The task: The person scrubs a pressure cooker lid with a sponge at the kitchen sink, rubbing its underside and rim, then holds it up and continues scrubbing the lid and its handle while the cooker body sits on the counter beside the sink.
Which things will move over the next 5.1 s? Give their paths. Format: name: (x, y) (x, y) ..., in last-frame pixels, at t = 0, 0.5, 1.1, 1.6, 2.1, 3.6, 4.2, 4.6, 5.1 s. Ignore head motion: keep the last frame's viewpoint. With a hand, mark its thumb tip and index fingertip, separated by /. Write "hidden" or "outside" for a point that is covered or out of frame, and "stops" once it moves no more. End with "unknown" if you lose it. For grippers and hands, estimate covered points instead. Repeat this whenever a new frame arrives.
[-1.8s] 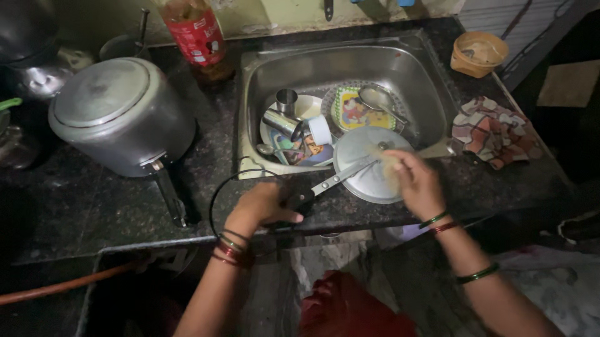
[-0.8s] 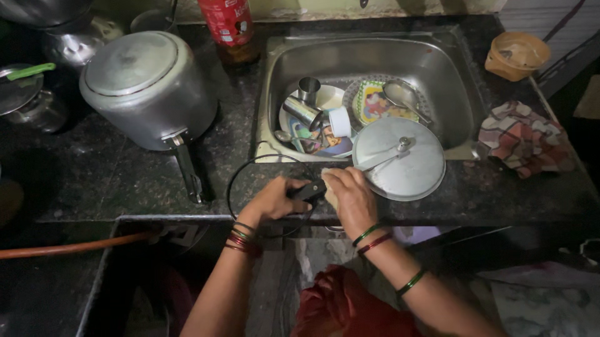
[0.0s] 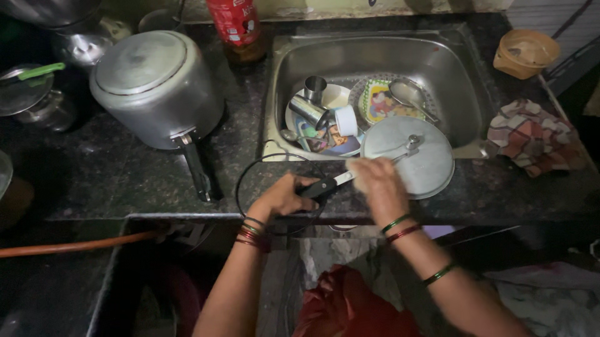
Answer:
beige scrubbing sponge: (357, 174) (344, 178) (350, 174) (374, 162) (290, 187) (311, 180) (365, 164) (358, 165) (384, 158)
left hand: (314, 208)/(320, 182) (312, 207)/(320, 183) (307, 207)/(315, 184) (281, 198)/(288, 186) (273, 171)/(289, 171) (230, 162)/(285, 172) (280, 180)/(288, 169) stops
right hand: (371, 180)/(352, 162) (359, 188)/(339, 166) (363, 183)/(346, 161) (381, 156)/(371, 146) (295, 192)/(287, 175) (321, 183)/(308, 166) (374, 163)/(362, 150) (370, 173)/(357, 156) (397, 168)/(385, 152)

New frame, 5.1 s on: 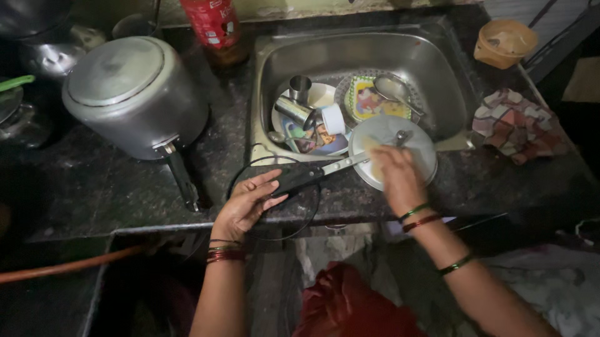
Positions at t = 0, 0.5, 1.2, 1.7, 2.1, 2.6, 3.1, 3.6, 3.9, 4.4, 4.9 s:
pressure cooker lid with black handle: (391, 154) (392, 153) (396, 154) (395, 151) (396, 150) (402, 151) stops
beige scrubbing sponge: (375, 158) (390, 154) (426, 149) (429, 148) (428, 156) (398, 111) (360, 131) (348, 137) (358, 131) (354, 138) (358, 131)
left hand: (274, 183)/(281, 173) (319, 170)/(312, 154) (380, 175)/(372, 146) (380, 174)/(373, 144) (381, 180)/(373, 142) (384, 179)/(378, 141) (384, 178)/(370, 148) (381, 177)/(367, 151) (380, 173)/(364, 154) stops
right hand: (388, 167)/(375, 152) (401, 164)/(388, 148) (440, 151)/(426, 141) (439, 151)/(426, 141) (440, 167)/(428, 148) (411, 116)/(394, 112) (371, 125)/(355, 134) (357, 135)/(349, 143) (372, 121)/(353, 135) (357, 137)/(352, 146) (351, 145)/(352, 145)

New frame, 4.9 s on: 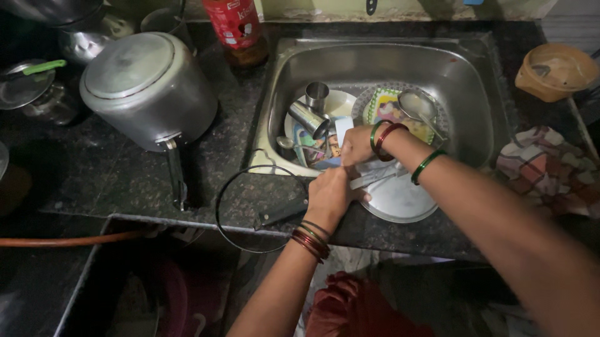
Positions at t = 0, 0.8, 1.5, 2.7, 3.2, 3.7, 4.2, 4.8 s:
pressure cooker lid with black handle: (397, 182) (397, 178) (399, 181) (391, 127) (385, 110) (385, 101) (385, 110) (401, 124)
beige scrubbing sponge: (357, 150) (367, 139) (424, 140) (431, 157) (400, 166) (437, 168) (550, 108) (539, 65)
left hand: (368, 198)/(355, 179) (369, 199)/(346, 178) (367, 199)/(350, 175) (373, 159)/(344, 148) (370, 147)/(343, 144) (361, 133)/(366, 149) (357, 139)/(378, 162) (369, 144)/(382, 170)
right hand: (347, 164)/(349, 164) (364, 143)/(358, 146) (419, 137)/(411, 138) (447, 126)/(427, 121) (439, 140)/(413, 129) (463, 149)/(442, 143) (581, 85)/(572, 83) (534, 67)/(538, 63)

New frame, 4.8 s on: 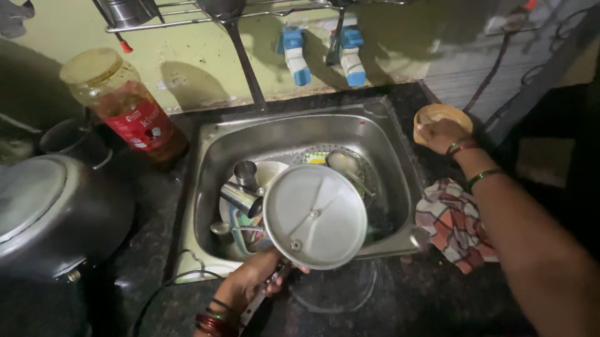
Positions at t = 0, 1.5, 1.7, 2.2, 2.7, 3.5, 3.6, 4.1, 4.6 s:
pressure cooker lid with black handle: (314, 216) (342, 271) (341, 271) (340, 267) (344, 268) stops
beige scrubbing sponge: (427, 126) (372, 252) (348, 279) (341, 300) (315, 315) (342, 322) (357, 321) (351, 322) (327, 317)
left hand: (287, 244)/(305, 271) (298, 281)/(302, 298) (301, 279)/(296, 303) (291, 256)/(282, 262) (306, 236)/(306, 229) (303, 237)/(301, 235) stops
right hand: (424, 129)/(427, 123) (381, 240)/(380, 238) (357, 283)/(356, 264) (348, 305)/(342, 289) (318, 321)/(314, 307) (348, 320)/(338, 325) (362, 319)/(357, 325) (358, 316)/(349, 321) (330, 319)/(324, 309)

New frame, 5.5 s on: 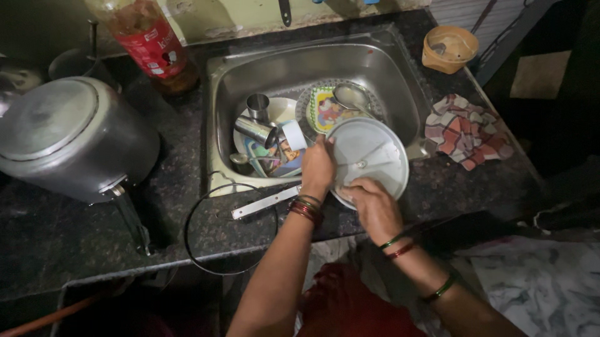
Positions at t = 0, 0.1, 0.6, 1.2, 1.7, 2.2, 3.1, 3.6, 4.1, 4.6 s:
beige scrubbing sponge: (346, 194) (360, 190) (368, 182) (377, 177) (376, 182) (358, 195) (381, 167) (378, 158) (373, 156) (383, 149)
right hand: (358, 196)/(346, 189) (372, 188)/(354, 182) (375, 182)/(363, 179) (386, 178)/(375, 174) (390, 183)/(380, 180) (366, 201)/(356, 196) (390, 174)/(374, 159) (386, 174)/(374, 156) (378, 173)/(373, 157) (389, 166)/(379, 145)

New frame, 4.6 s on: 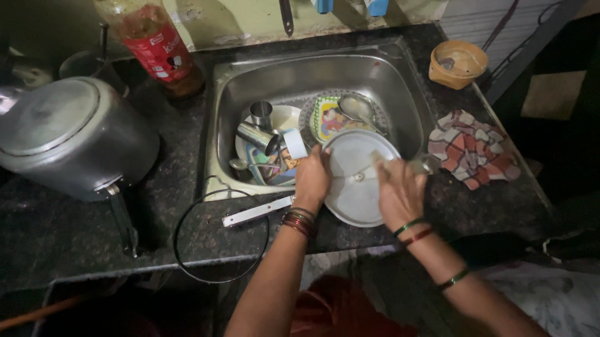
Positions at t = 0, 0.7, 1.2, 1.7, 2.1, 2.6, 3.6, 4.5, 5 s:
beige scrubbing sponge: (380, 164) (373, 167) (377, 160) (390, 168) (346, 150) (375, 143) (386, 155) (342, 172) (344, 179)
right hand: (385, 181)/(376, 160) (381, 183)/(371, 162) (382, 180)/(377, 162) (388, 188)/(393, 171) (355, 171)/(338, 152) (387, 158)/(370, 142) (389, 168)/(387, 162) (344, 182)/(337, 174) (339, 179)/(335, 175)

